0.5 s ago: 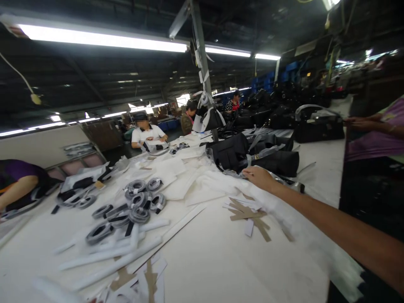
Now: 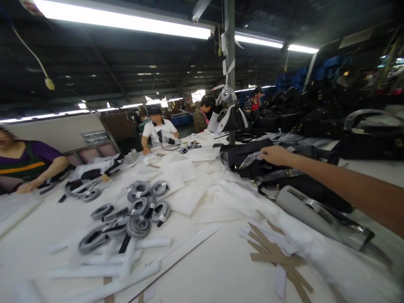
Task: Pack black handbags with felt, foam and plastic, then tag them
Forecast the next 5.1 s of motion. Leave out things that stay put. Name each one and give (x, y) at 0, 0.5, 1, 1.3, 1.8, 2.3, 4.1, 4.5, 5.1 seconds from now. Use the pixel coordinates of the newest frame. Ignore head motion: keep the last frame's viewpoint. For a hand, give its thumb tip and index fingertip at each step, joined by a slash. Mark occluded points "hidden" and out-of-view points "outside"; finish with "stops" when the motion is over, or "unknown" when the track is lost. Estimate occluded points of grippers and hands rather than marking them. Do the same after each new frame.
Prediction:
black handbag with gold clasp: (256, 162) (317, 216) outside outside outside outside outside outside outside
white felt sheet: hidden hidden hidden hidden hidden hidden (190, 200) (205, 205) outside
right hand: (255, 153)/(257, 149) outside/(333, 41) (202, 253)/(195, 240) outside/(216, 289) unknown

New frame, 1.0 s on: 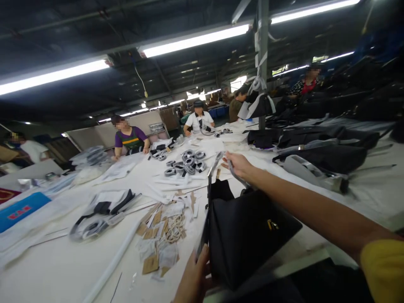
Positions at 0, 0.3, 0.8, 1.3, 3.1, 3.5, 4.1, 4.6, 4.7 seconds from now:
black handbag with gold clasp: (246, 231) (236, 223) (234, 233) (244, 239) (244, 239) (244, 239) (240, 249) (241, 243) (241, 242)
white felt sheet: hidden hidden hidden hidden (219, 161) (227, 159) (228, 233) (231, 235) (232, 234)
left hand: (205, 241)/(204, 234) (191, 239)/(187, 228) (229, 264)/(227, 227) (224, 259)/(239, 246) unknown
right hand: (219, 150)/(217, 151) (225, 174)/(224, 172) (262, 254)/(240, 223) (260, 250)/(239, 235) (222, 159)/(223, 160) (227, 150)/(228, 150) (256, 245)/(231, 227) (258, 252)/(229, 234) (258, 252)/(229, 233)

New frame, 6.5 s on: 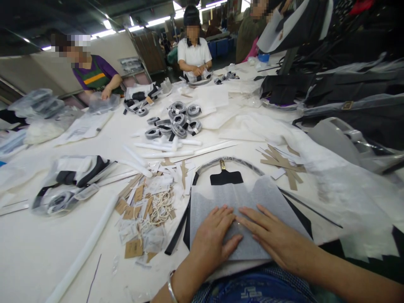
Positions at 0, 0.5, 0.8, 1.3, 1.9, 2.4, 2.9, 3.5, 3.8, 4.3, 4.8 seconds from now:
white felt sheet: (237, 221) (238, 221) (238, 215) (234, 207) (234, 210) (238, 220) (245, 220) (241, 220) stops
left hand: (239, 237)/(238, 218) (237, 243)/(236, 214) (225, 228)/(225, 209) (224, 199)/(219, 194) (223, 192)/(226, 193) (244, 245)/(239, 207) (246, 244)/(243, 211) (247, 246)/(241, 212) (247, 247)/(237, 216) (248, 247)/(236, 223) (240, 233)/(241, 218)
right hand: (258, 235)/(237, 222) (256, 234)/(239, 212) (255, 230)/(243, 209) (251, 202)/(242, 192) (245, 188)/(236, 192) (249, 221)/(236, 196) (228, 176)/(227, 172) (243, 207)/(231, 204) (244, 220)/(232, 212) (242, 229)/(233, 212) (243, 223)/(234, 213)

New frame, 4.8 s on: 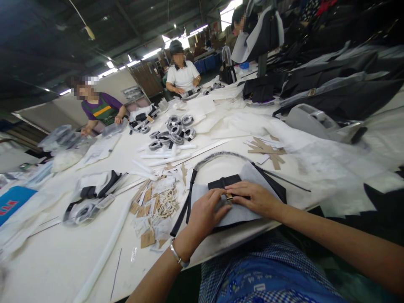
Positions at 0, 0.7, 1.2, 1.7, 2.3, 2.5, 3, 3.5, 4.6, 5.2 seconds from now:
left hand: (229, 207)/(228, 194) (235, 199)/(232, 201) (233, 197)/(232, 202) (233, 194)/(233, 198) (233, 193)/(234, 198) (234, 193)/(234, 197) (233, 192)/(232, 198) (236, 193)/(232, 196) (239, 201)/(242, 204) (235, 198)/(238, 204)
right hand: (232, 200)/(224, 194) (232, 199)/(225, 193) (233, 207)/(226, 192) (233, 205)/(227, 194) (233, 201)/(228, 195) (234, 201)/(228, 195) (233, 202)/(228, 196) (233, 199)/(227, 193) (235, 207)/(228, 197) (235, 207)/(229, 198)

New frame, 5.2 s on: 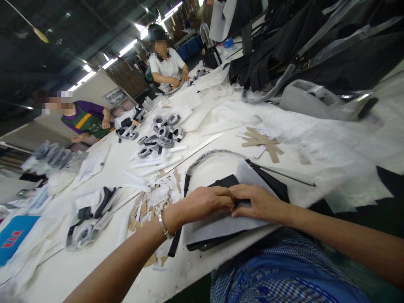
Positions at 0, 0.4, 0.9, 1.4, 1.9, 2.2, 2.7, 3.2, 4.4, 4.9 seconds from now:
left hand: (230, 210)/(235, 215) (232, 211)/(238, 212) (229, 209)/(232, 212) (233, 218)/(232, 210) (233, 215)/(233, 210) (231, 216)/(237, 211) (228, 216)/(232, 214) (232, 215)/(230, 215) (230, 213)/(228, 212) (227, 210)/(227, 211)
right hand: (232, 217)/(225, 207) (232, 219)/(224, 207) (232, 219)/(224, 206) (232, 219)/(221, 200) (234, 215)/(222, 200) (234, 214)/(222, 199) stops

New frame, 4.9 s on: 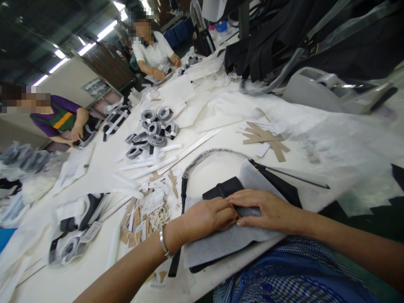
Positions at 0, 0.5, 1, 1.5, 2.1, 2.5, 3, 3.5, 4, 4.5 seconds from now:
left hand: (234, 222)/(233, 221) (227, 212)/(227, 214) (208, 184)/(211, 182) outside (234, 229)/(233, 224) (243, 224)/(236, 224) (237, 224)/(234, 228) (239, 226)/(240, 222) (242, 225)/(242, 222) (241, 220)/(240, 222)
right hand: (239, 227)/(225, 204) (238, 226)/(223, 195) (239, 226)/(223, 191) (240, 225)/(224, 198) (239, 223)/(224, 200) (240, 224)/(225, 200) (240, 224)/(225, 202) (240, 223)/(225, 206) (240, 216)/(226, 205) (239, 214)/(226, 211)

